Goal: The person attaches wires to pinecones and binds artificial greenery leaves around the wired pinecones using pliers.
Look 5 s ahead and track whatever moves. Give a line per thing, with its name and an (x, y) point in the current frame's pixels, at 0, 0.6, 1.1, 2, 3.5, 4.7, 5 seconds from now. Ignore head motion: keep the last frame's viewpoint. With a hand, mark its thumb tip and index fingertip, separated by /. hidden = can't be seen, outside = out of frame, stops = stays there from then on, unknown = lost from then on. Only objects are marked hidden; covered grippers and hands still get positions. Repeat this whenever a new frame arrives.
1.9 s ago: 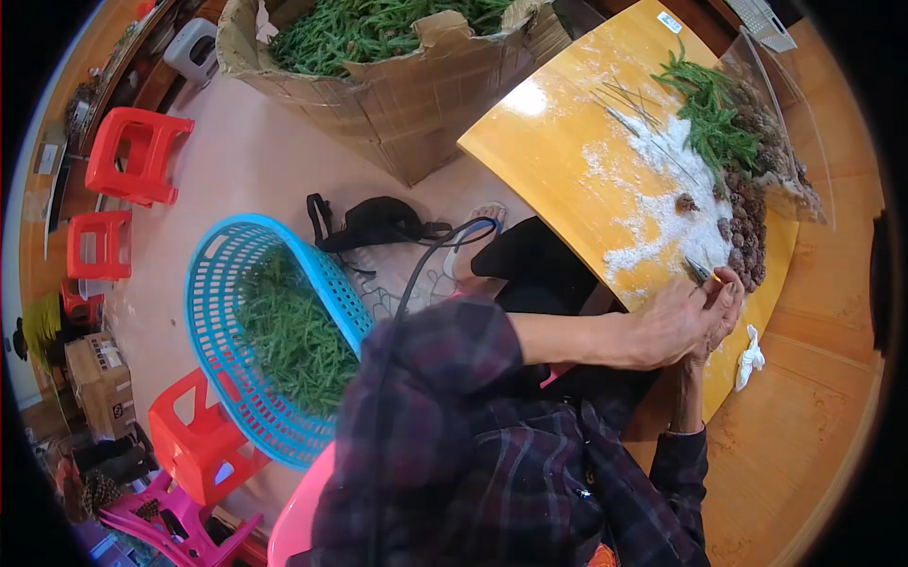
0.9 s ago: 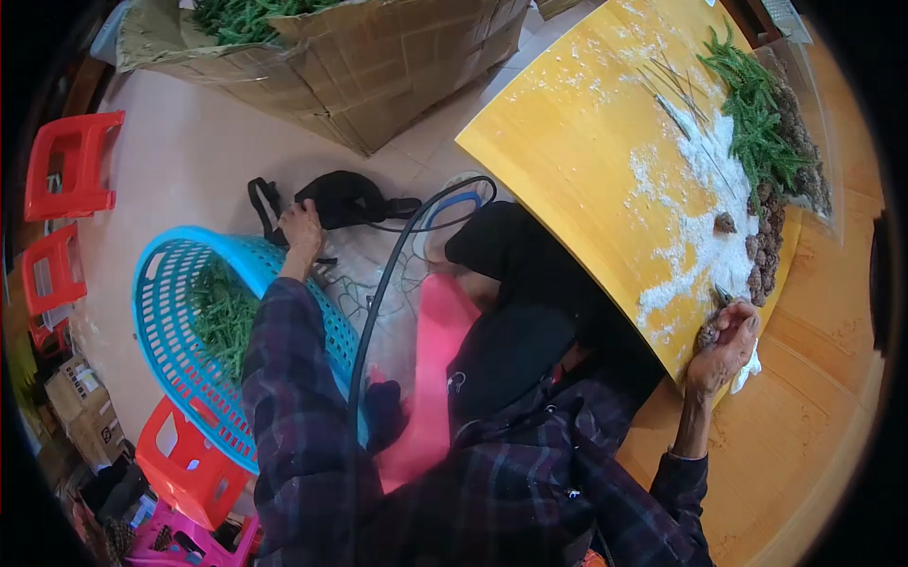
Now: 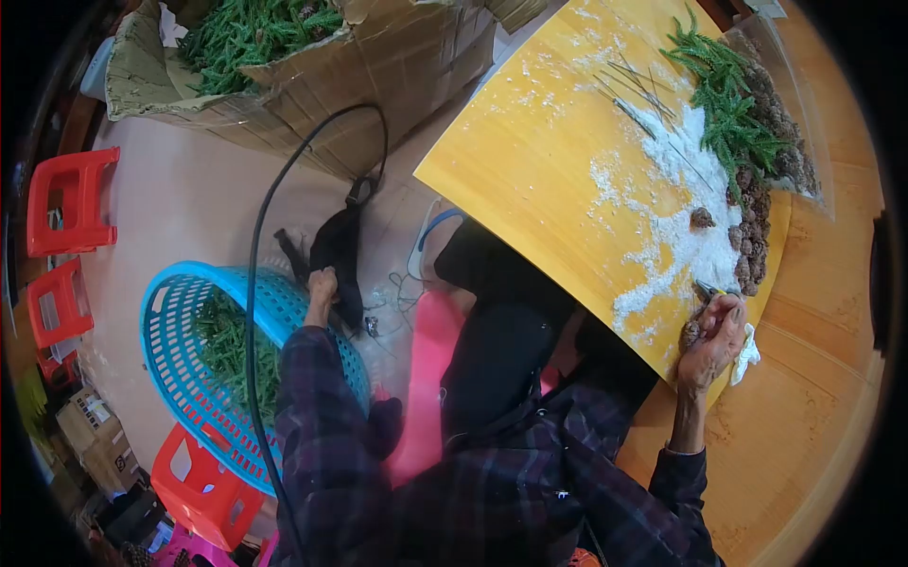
black pouch with strap: (336, 255) (339, 282) (337, 280) outside hidden hidden hidden
wired pinecone: (691, 335) (698, 341) (700, 346) (697, 340) (710, 351) (709, 348) (713, 344)
left hand: (330, 266)/(333, 276) (348, 303)/(343, 300) (369, 307)/(359, 315) unknown
right hand: (738, 308)/(720, 302) (737, 315)/(719, 313) (737, 319)/(721, 317) (731, 318)/(716, 315) (733, 326)/(719, 326) (699, 346)/(721, 332) (710, 335)/(723, 325)

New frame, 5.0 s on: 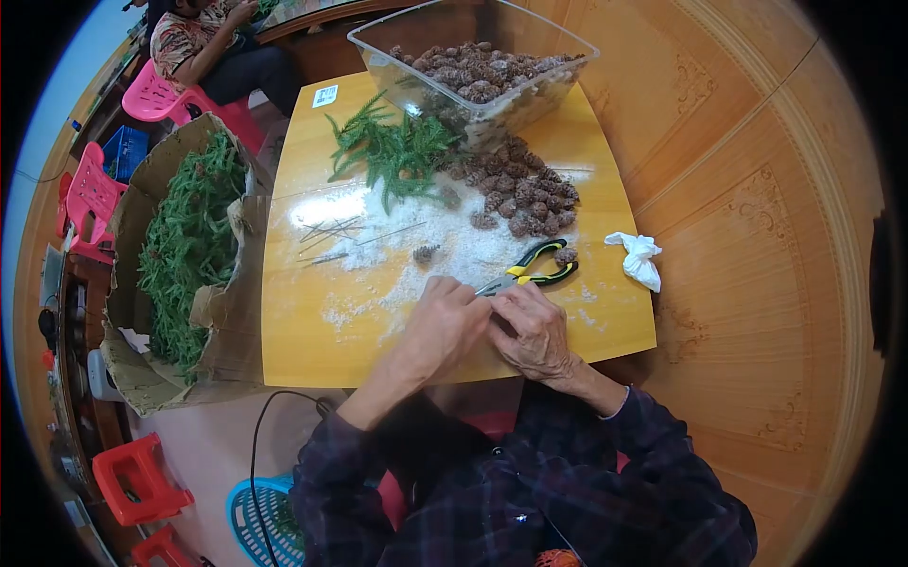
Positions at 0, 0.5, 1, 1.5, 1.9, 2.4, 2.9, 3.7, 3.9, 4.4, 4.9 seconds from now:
wired pinecone: (502, 326) (507, 314) (508, 296) (486, 321) (490, 321) (494, 320) (489, 317) (484, 320) (484, 323) (493, 321) (486, 328)
green artificial pine sprig: hidden (388, 172) (415, 260) (451, 290) (452, 280) (451, 303) (449, 293) (455, 293) (456, 294) (465, 319) (471, 313)
left hand: (483, 321)/(478, 313) (386, 169)/(376, 167) (383, 237)/(390, 234) (425, 276)/(428, 271) (440, 290)/(437, 289) (419, 289)/(434, 281) (428, 295)/(434, 291) (445, 299)/(445, 298) (445, 299)/(445, 298) (461, 318)/(469, 308) (465, 324)/(475, 308)
right hand: (493, 323)/(495, 306) (509, 307)/(509, 301) (512, 271)/(500, 276) (489, 293)/(472, 300) (466, 311)/(468, 298) (491, 300)/(479, 300) (489, 290)/(479, 291) (481, 301)/(480, 294) (480, 302)/(480, 295) (479, 302)/(475, 288) (475, 297)/(470, 287)

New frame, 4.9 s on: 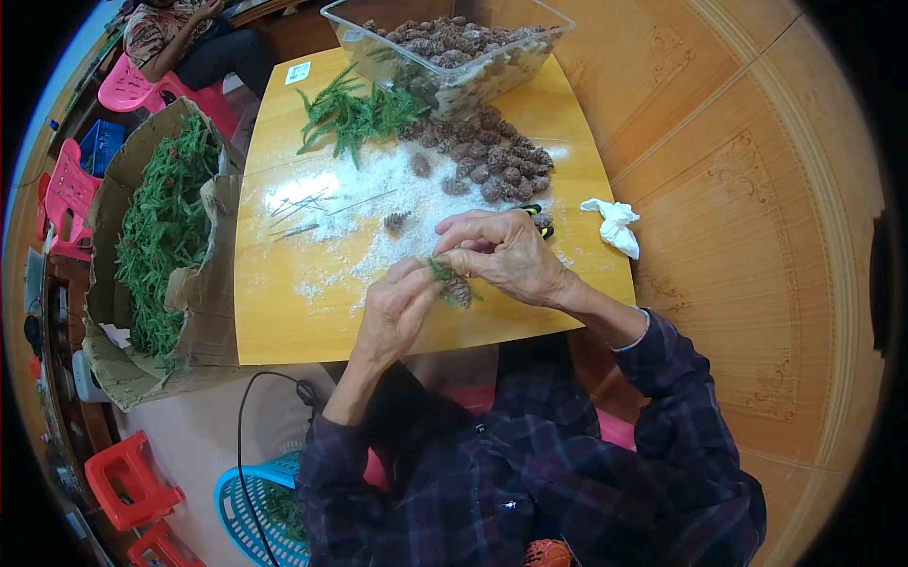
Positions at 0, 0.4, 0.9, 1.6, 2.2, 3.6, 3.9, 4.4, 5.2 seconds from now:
wired pinecone: (458, 291) (465, 290) (445, 273) (449, 294) (451, 300) (431, 292) (418, 308) (421, 306) (404, 325)
green artificial pine sprig: (443, 275) (445, 274) (428, 267) (438, 281) (444, 290) (423, 287) (433, 291) (434, 293) (417, 307)
left hand: (437, 288)/(447, 271) (437, 288)/(443, 273) (439, 273)/(442, 268) (441, 293)/(449, 286) (441, 295)/(449, 289) (421, 283)/(424, 276) (411, 285)/(423, 275) (410, 280)/(424, 270) (389, 292)/(415, 278)
right hand: (446, 258)/(440, 248) (445, 254)/(443, 254) (432, 252)/(426, 245) (441, 272)/(453, 257) (436, 279)/(463, 264) (400, 256)/(417, 250) (416, 260)/(425, 266) (416, 273)/(419, 272) (402, 282)/(396, 270)

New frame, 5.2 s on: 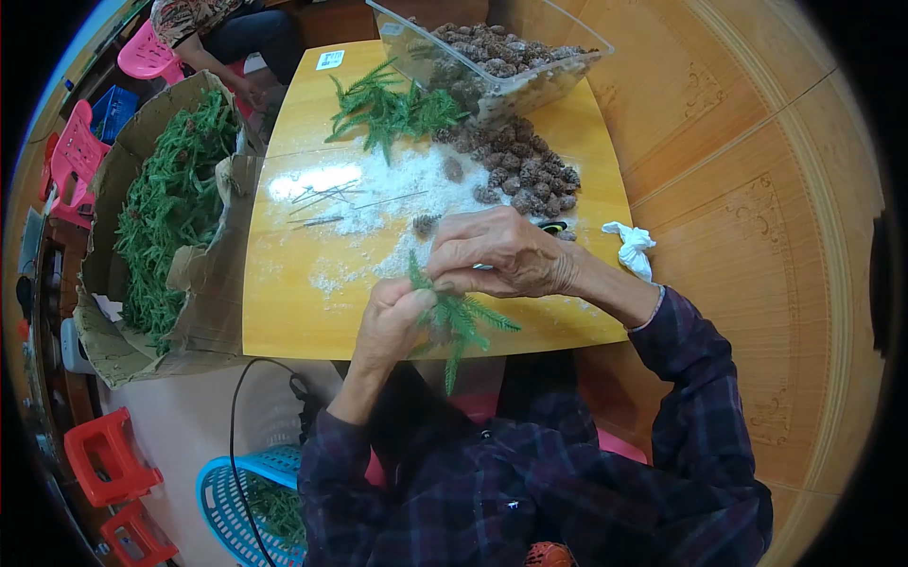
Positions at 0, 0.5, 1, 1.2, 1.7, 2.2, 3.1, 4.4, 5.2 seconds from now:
wired pinecone: (438, 330) (436, 350) (434, 370) (441, 372) (438, 349) (448, 379) (446, 368) (439, 375) (445, 361)
green artificial pine sprig: (453, 313) (449, 303) (460, 359) (465, 360) (462, 333) (467, 371) (473, 355) (462, 364) (460, 339)
left hand: (423, 296)/(449, 283) (432, 293)/(445, 287) (439, 325)/(460, 328) (441, 334)/(467, 331) (434, 310)/(452, 313) (444, 335)/(470, 326) (444, 323)/(465, 328) (438, 334)/(464, 329) (434, 322)/(448, 333)
right hand: (445, 287)/(440, 274) (434, 278)/(445, 268) (467, 325)/(467, 302) (468, 325)/(478, 306) (456, 279)/(466, 269) (470, 334)/(473, 311) (474, 319)/(476, 292) (465, 318)/(469, 308) (458, 279)/(478, 285)

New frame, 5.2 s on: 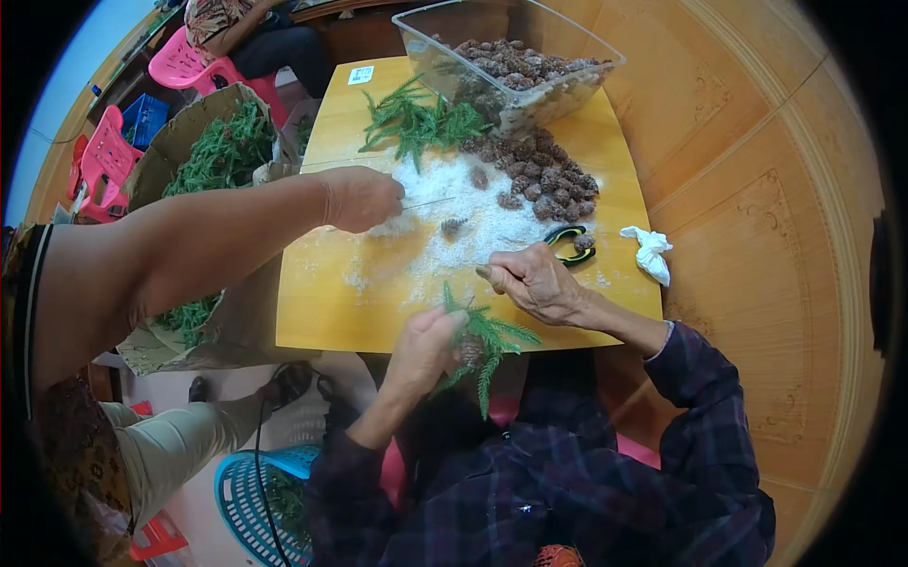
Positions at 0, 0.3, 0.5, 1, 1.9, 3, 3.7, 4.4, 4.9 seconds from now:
yellow and black pliers: (559, 241) (559, 241) (538, 258) (541, 258) (554, 260) (527, 302) (525, 305) (527, 298) (531, 317)
wired pinecone: (468, 350) (469, 360) (469, 361) (465, 370) (470, 360) hidden hidden hidden hidden
green artificial pine sprig: (482, 330) (483, 338) (483, 342) (483, 354) (482, 342) (481, 331) (482, 331) (476, 324) (468, 325)
left hand: (459, 313)/(471, 325) (455, 325)/(470, 323) (459, 327)/(472, 324) (459, 337)/(479, 332) (463, 331)/(475, 322) (462, 322)/(474, 320) (462, 322)/(473, 316) (458, 318)/(467, 314) (455, 324)/(461, 308)
right hand: (481, 274)/(500, 282) (514, 259)/(524, 260) (549, 258)/(552, 236) (562, 269)/(551, 234) (554, 284)/(562, 254) (528, 320)/(541, 286) (530, 325)/(537, 288) (527, 323)/(538, 290) (531, 341)/(540, 319)

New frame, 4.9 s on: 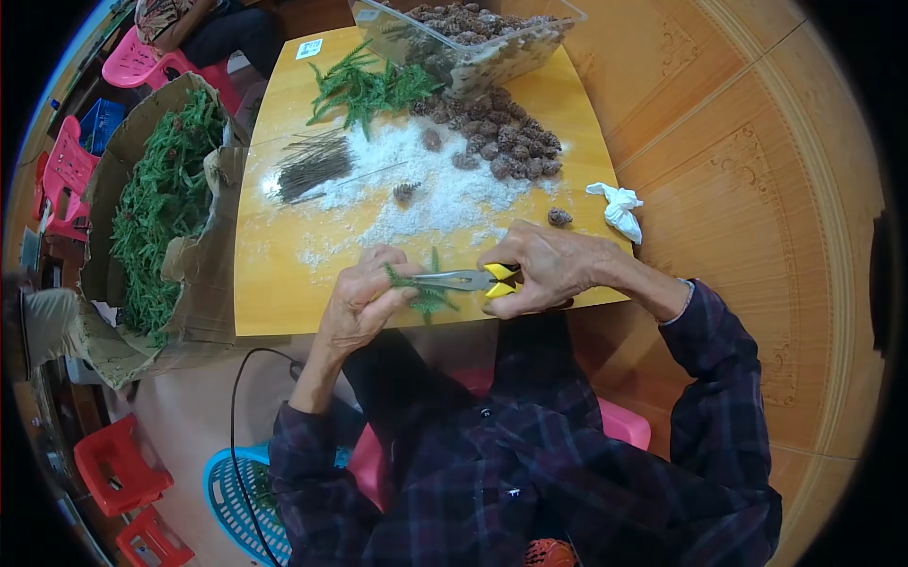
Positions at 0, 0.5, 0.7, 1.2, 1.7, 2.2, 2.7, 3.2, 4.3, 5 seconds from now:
yellow and black pliers: (494, 281) (497, 267) (483, 288) (486, 275) (466, 241) (474, 244) (478, 244) (491, 243) (482, 293) (482, 301)
green artificial pine sprig: (426, 293) (421, 283) (429, 290) (429, 276) (417, 260) (420, 265) (427, 266) (427, 272) (428, 299) (425, 303)
left hand: (411, 294)/(416, 276) (403, 280)/(411, 271) (414, 286)/(418, 278) (416, 277)/(419, 263) (403, 258)/(410, 245) (403, 264)/(410, 250) (404, 262)/(410, 252) (409, 272)/(414, 261) (418, 302)/(423, 284) (416, 307)/(427, 287)
right hand: (495, 307)/(503, 282) (491, 304)/(507, 282) (483, 325)/(498, 306) (478, 304)/(491, 282) (467, 277)/(488, 230) (480, 299)/(486, 216) (492, 279)/(494, 223) (492, 265)/(506, 248) (486, 327)/(498, 304) (490, 323)/(497, 315)

